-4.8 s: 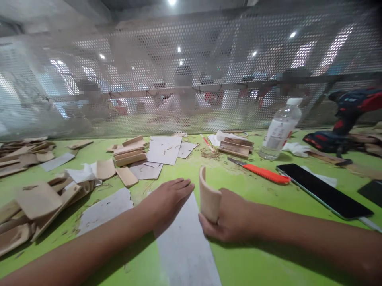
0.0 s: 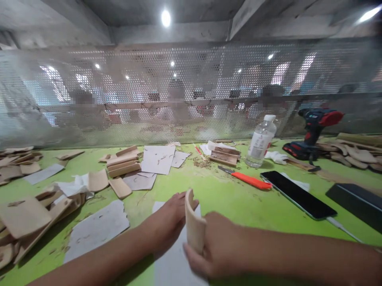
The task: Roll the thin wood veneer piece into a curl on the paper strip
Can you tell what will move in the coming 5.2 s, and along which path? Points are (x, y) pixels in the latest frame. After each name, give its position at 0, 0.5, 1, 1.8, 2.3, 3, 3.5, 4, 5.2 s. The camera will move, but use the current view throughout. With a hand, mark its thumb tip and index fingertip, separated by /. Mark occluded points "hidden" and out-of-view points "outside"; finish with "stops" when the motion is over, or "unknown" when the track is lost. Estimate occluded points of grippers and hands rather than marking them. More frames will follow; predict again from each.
curved wood veneer piece: (195, 225) (203, 193) (199, 201) (199, 236) (198, 236) (197, 206) (197, 198) (196, 197) (194, 224)
long white paper strip: (173, 256) (180, 248) (184, 246) (173, 246) (172, 249) (179, 244) (180, 240) (181, 240) (176, 248)
left hand: (193, 214)/(201, 215) (183, 204)/(192, 193) (176, 202)/(182, 187) (171, 202)/(180, 182) (173, 203)/(181, 185) (172, 201)/(179, 181) stops
right hand: (188, 242)/(203, 247) (187, 200)/(198, 218) (190, 214)/(203, 217) (187, 219)/(194, 226) (188, 220)/(194, 226) (186, 212)/(194, 222) (188, 206)/(192, 217) (188, 202)/(193, 216) (186, 205)/(195, 216)

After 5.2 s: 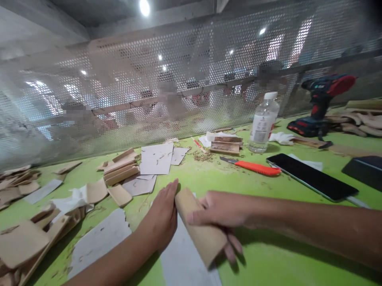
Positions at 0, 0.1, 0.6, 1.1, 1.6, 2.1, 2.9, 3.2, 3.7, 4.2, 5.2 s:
curved wood veneer piece: (200, 226) (199, 198) (199, 196) (199, 200) (198, 200) (197, 208) (199, 210) (199, 210) (199, 219) (200, 221) (202, 228)
long white paper strip: (184, 253) (187, 246) (186, 243) (186, 246) (185, 247) (184, 249) (182, 249) (181, 249) (181, 251) (181, 251) (181, 255)
right hand: (188, 206)/(200, 218) (191, 205)/(200, 220) (189, 203)/(201, 221) (192, 203)/(204, 220) (190, 202)/(200, 215) (188, 205)/(200, 221) (192, 204)/(211, 233) (190, 207)/(211, 238) (191, 207)/(214, 234) (192, 208)/(216, 233) (188, 213)/(222, 236)

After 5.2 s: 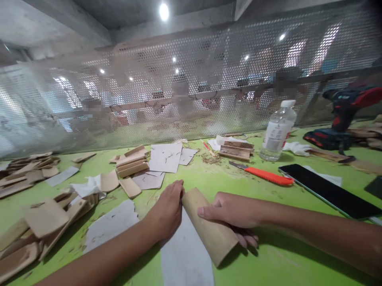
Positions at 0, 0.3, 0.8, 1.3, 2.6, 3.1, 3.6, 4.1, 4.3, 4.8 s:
curved wood veneer piece: (208, 226) (209, 227) (205, 222) (202, 226) (207, 186) (205, 193) (206, 197) (200, 225) (204, 213) (205, 242)
long white paper strip: (185, 251) (186, 253) (182, 256) (176, 247) (177, 238) (175, 232) (175, 232) (175, 235) (185, 236) (177, 244)
left hand: (180, 200)/(188, 184) (180, 200)/(189, 192) (178, 191)/(187, 193) (177, 194)/(185, 198) (180, 189)/(184, 184) (178, 178)/(177, 171) (178, 175)/(178, 169) (181, 184)/(185, 177) (179, 182)/(185, 171) (187, 189)/(192, 174)
right hand: (196, 211)/(228, 237) (194, 212)/(229, 236) (194, 216)/(198, 213) outside/(183, 199) (196, 201)/(201, 173) (198, 215)/(197, 182) (199, 222)/(195, 185) (206, 263)/(184, 202) (206, 264)/(186, 204) outside/(182, 221)

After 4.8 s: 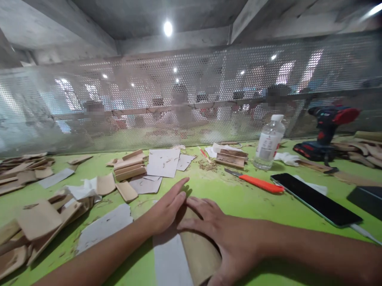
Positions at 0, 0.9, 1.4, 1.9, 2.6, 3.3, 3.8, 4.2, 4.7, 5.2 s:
curved wood veneer piece: (200, 246) (201, 207) (197, 254) (199, 216) (197, 243) (198, 226) (198, 234) (198, 234) (198, 225) (198, 233)
long white paper strip: (173, 249) (187, 240) (173, 241) (184, 242) (174, 240) (180, 242) (179, 244) (178, 243) (182, 244) (179, 246)
left hand: (185, 193)/(190, 179) (177, 193)/(184, 186) (176, 193)/(184, 187) (177, 192)/(184, 187) (177, 192)/(184, 186) (176, 193)/(185, 188) stops
right hand: outside/(178, 225) (199, 257)/(187, 199) outside/(181, 220) (202, 261)/(186, 201) outside/(179, 221) (207, 276)/(183, 206) outside/(180, 215) outside/(180, 215) (208, 279)/(183, 208) outside/(181, 213)

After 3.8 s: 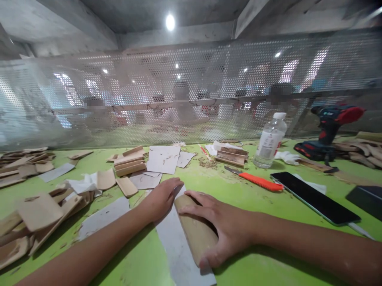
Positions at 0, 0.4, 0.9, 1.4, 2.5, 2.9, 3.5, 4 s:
curved wood veneer piece: (196, 229) (197, 229) (197, 220) (197, 228) stops
right hand: (211, 284)/(180, 210) (216, 285)/(179, 211) (206, 272)/(182, 204) (209, 285)/(180, 209) (206, 282)/(180, 209) stops

